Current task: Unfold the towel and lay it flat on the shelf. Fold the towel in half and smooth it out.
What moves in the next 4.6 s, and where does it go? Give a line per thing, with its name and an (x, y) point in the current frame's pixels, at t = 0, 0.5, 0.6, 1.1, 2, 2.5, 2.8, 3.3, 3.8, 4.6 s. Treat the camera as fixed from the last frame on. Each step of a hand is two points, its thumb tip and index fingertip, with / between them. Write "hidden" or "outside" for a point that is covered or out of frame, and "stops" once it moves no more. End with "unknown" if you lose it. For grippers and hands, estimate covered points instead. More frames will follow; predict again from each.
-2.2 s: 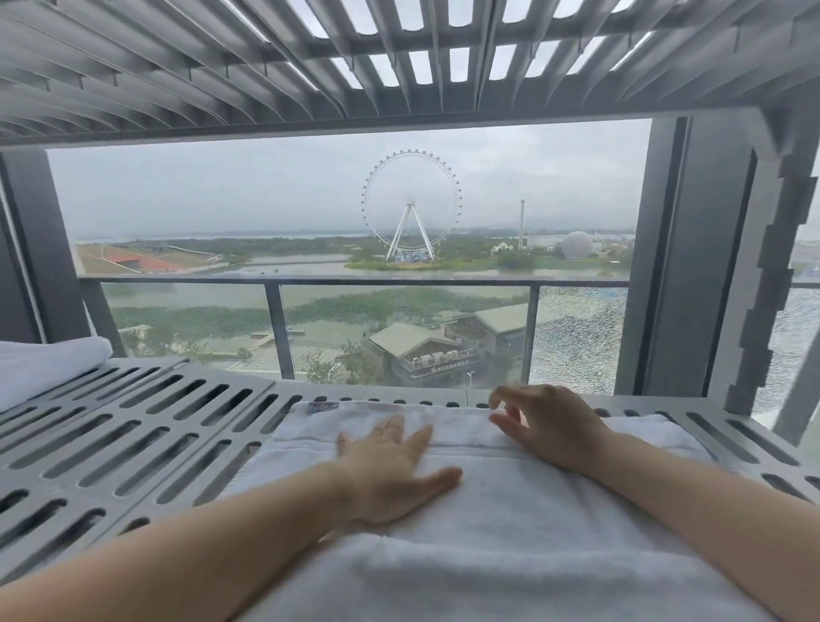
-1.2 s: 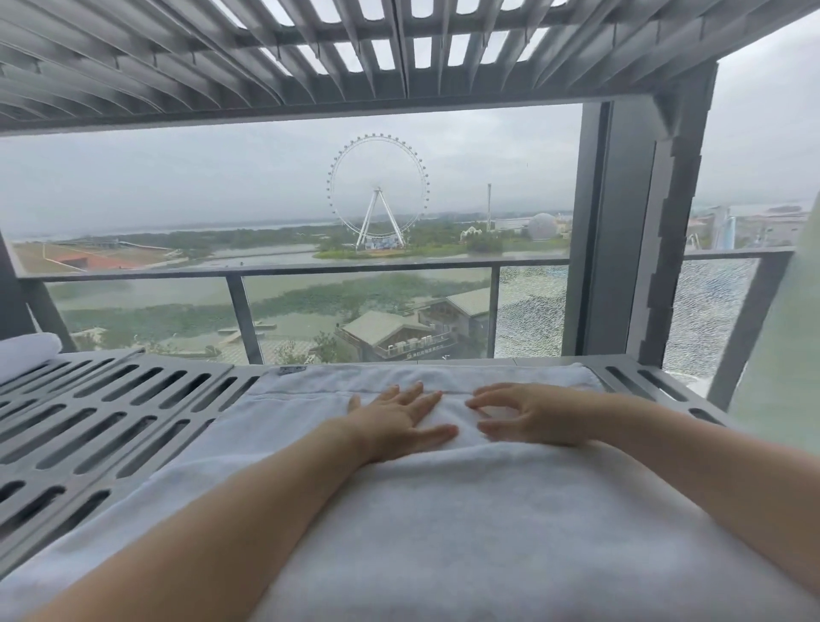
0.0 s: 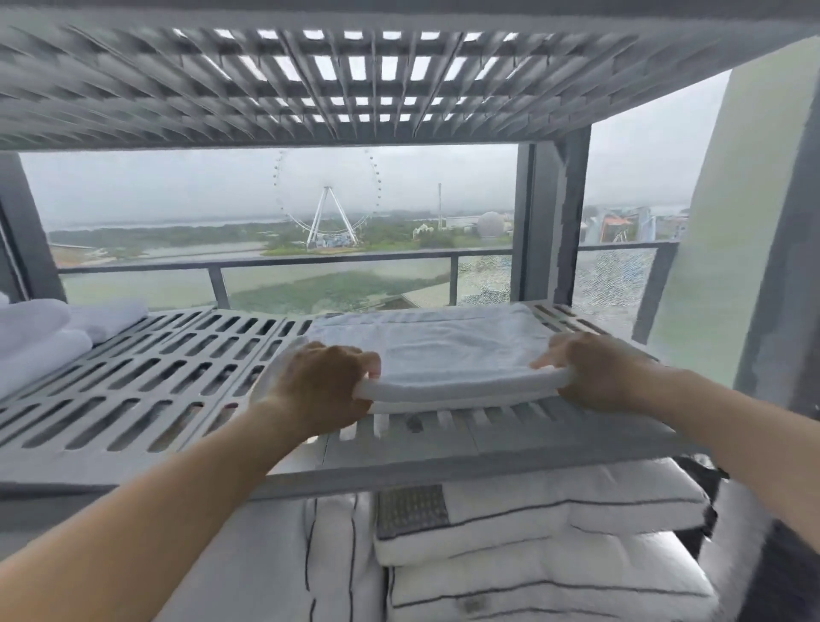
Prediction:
white towel: (436, 355) (428, 380) (429, 379) (433, 354) (433, 373) (436, 378) (430, 361) (424, 355) (422, 348) (402, 356)
left hand: (369, 388)/(373, 378) (346, 443)/(370, 420) (351, 440)/(377, 417) (344, 358)/(372, 343) (366, 409)/(383, 403) (407, 364)/(401, 351) (406, 351)/(405, 335) (394, 360)/(397, 354) (311, 383)/(323, 381) (250, 405)/(260, 402)
right hand: (557, 374)/(525, 375) (565, 428)/(534, 408) (546, 414)/(527, 408) (500, 399)/(475, 379) (493, 373)/(521, 397) (453, 363)/(449, 350) (446, 344)/(441, 332) (447, 355)/(448, 352) (374, 398)/(364, 386) (350, 422)/(358, 399)

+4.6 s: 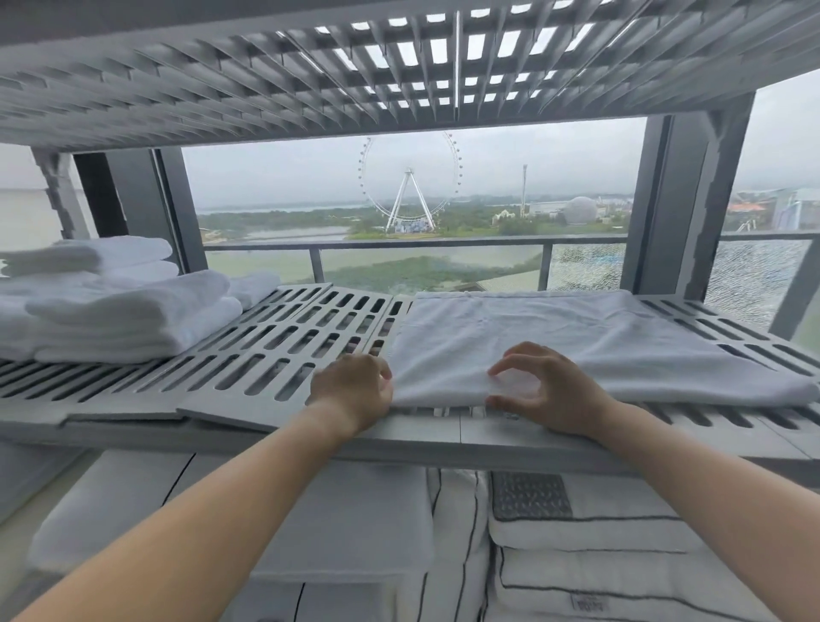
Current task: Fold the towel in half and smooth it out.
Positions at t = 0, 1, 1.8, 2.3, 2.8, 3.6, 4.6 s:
white towel: (538, 342) (560, 336) (609, 338) (590, 335) (590, 338) (608, 345) (628, 350)
left hand: (387, 375)/(393, 374) (611, 373)/(625, 360) (598, 327)/(617, 330) (618, 376)/(623, 368) (646, 389)/(652, 386) (619, 386)/(639, 371) (761, 411)/(739, 383)
right hand: (487, 402)/(488, 381) (665, 376)/(653, 375) (766, 304)/(780, 294) (763, 336)/(761, 325) (726, 394)/(717, 347) (764, 381)/(771, 378) (806, 396)/(796, 367)

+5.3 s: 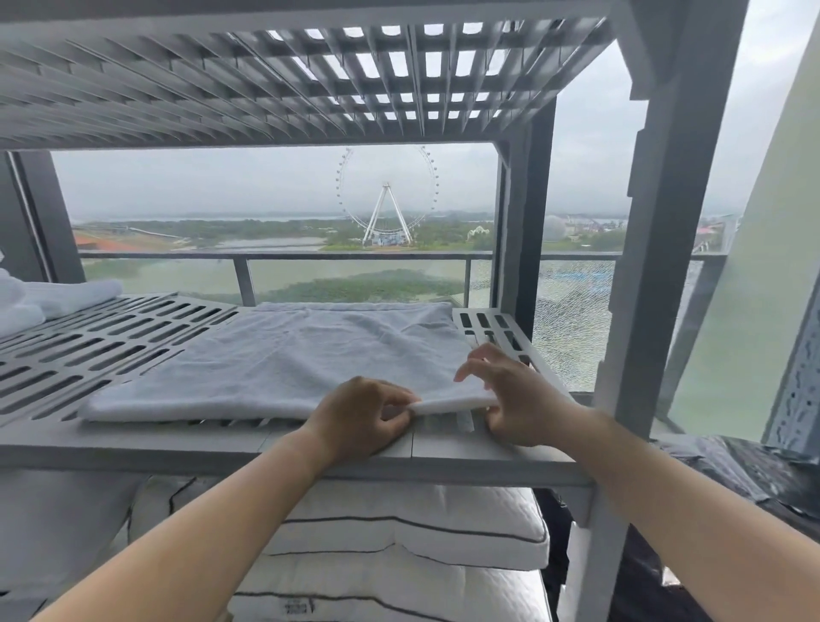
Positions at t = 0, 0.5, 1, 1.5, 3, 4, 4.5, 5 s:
white towel: (314, 359) (319, 357) (325, 368) (341, 375) (351, 366) (345, 362) stops
left hand: (411, 409)/(421, 400) (394, 366)/(402, 362) (353, 374)/(352, 352) (350, 358)/(357, 338) (345, 317)/(349, 306) (342, 314)/(343, 311) (326, 307)/(325, 309) (328, 308)/(320, 308)
right hand: (492, 410)/(454, 383) (414, 358)/(400, 361) (382, 359)/(388, 345) (356, 356)/(367, 339) (391, 313)/(399, 302) (366, 311)/(370, 309) (372, 301)/(373, 301) (362, 307)/(359, 293)

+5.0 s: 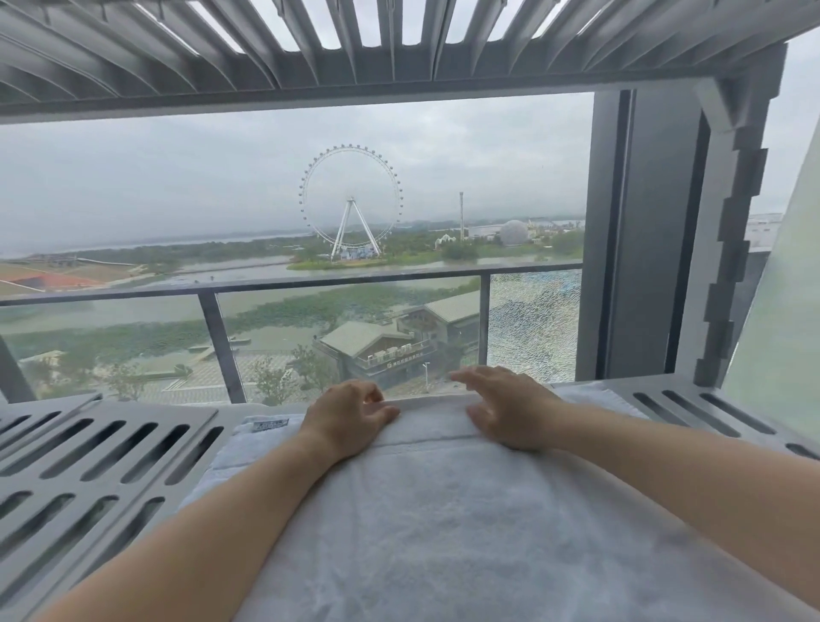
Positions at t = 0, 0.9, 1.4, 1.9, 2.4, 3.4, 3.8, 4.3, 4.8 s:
white towel: (448, 507) (436, 506) (437, 505) (436, 511) (453, 570) (457, 601) (447, 513) (455, 534) (464, 562)
left hand: (399, 406)/(381, 406) (383, 399)/(369, 392) (383, 394)/(365, 403) (369, 426)/(342, 406) (295, 440)/(287, 417) (290, 464)/(305, 460) (310, 407)/(327, 408) (256, 454)/(328, 442) (303, 482)/(361, 429)
right hand: (465, 402)/(448, 371) (426, 393)/(428, 393) (425, 394)/(420, 383) (487, 406)/(507, 395) (551, 403)/(522, 380) (586, 481)/(553, 450) (543, 419)/(522, 401) (613, 426)/(531, 408) (607, 466)/(541, 430)

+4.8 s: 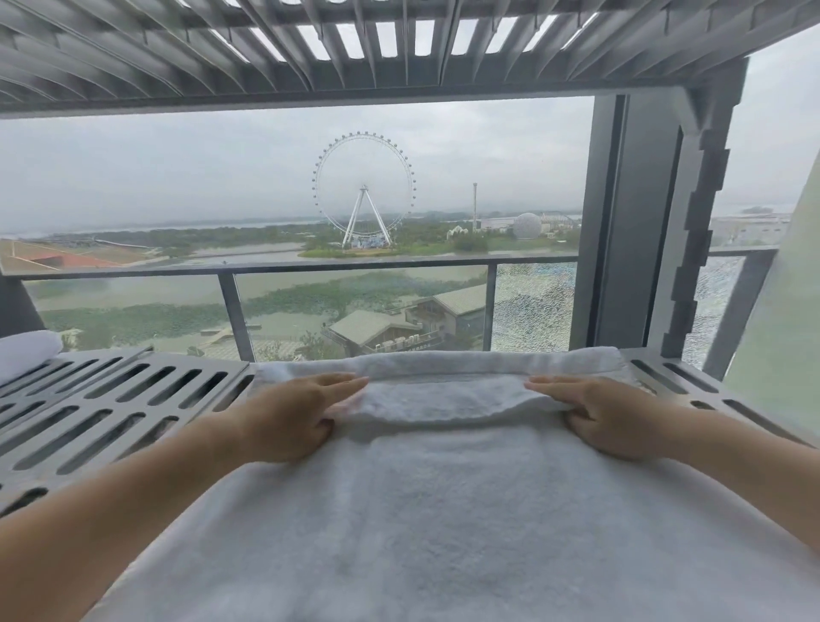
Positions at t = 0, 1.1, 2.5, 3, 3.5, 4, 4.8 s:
white towel: (448, 475) (453, 483) (457, 470) (469, 468) (461, 478) (446, 484) (454, 508)
left hand: (323, 411)/(370, 372) (303, 432)/(359, 422) (420, 409)/(429, 377) (511, 396)/(504, 364) (498, 406)/(478, 369) (363, 411)/(357, 380) (342, 438)/(382, 426)
right hand: (568, 407)/(517, 379) (595, 415)/(540, 408) (489, 393)/(474, 368) (525, 385)/(519, 358) (502, 393)/(495, 363) (435, 417)/(426, 387) (506, 458)/(489, 435)

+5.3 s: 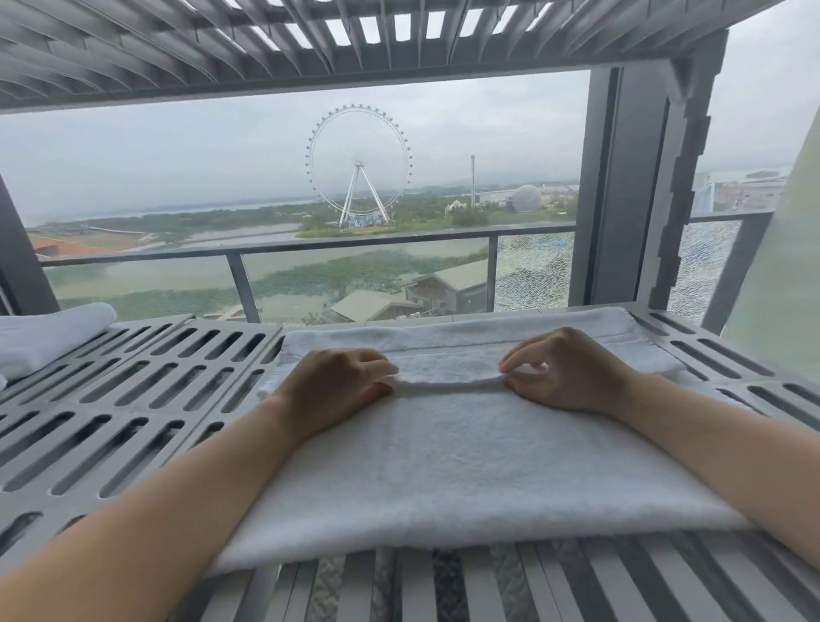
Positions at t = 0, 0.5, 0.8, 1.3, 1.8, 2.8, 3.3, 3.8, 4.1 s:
white towel: (468, 423) (474, 424) (477, 429) (473, 428) (477, 427) (468, 422) (483, 420) (490, 421) (476, 424)
left hand: (387, 392)/(394, 377) (386, 388)/(402, 384) (392, 398)/(405, 392) (394, 399)/(409, 396) (485, 378)/(486, 347) (477, 357)/(474, 334) (535, 348)/(516, 323) (573, 341)/(553, 323) (533, 341)/(517, 325)
right hand: (511, 383)/(502, 376) (547, 374)/(526, 373) (546, 371)/(529, 375) (569, 372)/(533, 353) (575, 371)/(539, 366) (499, 346)/(496, 325) (539, 341)/(530, 320) (566, 336)/(559, 322) (566, 333)/(559, 318)

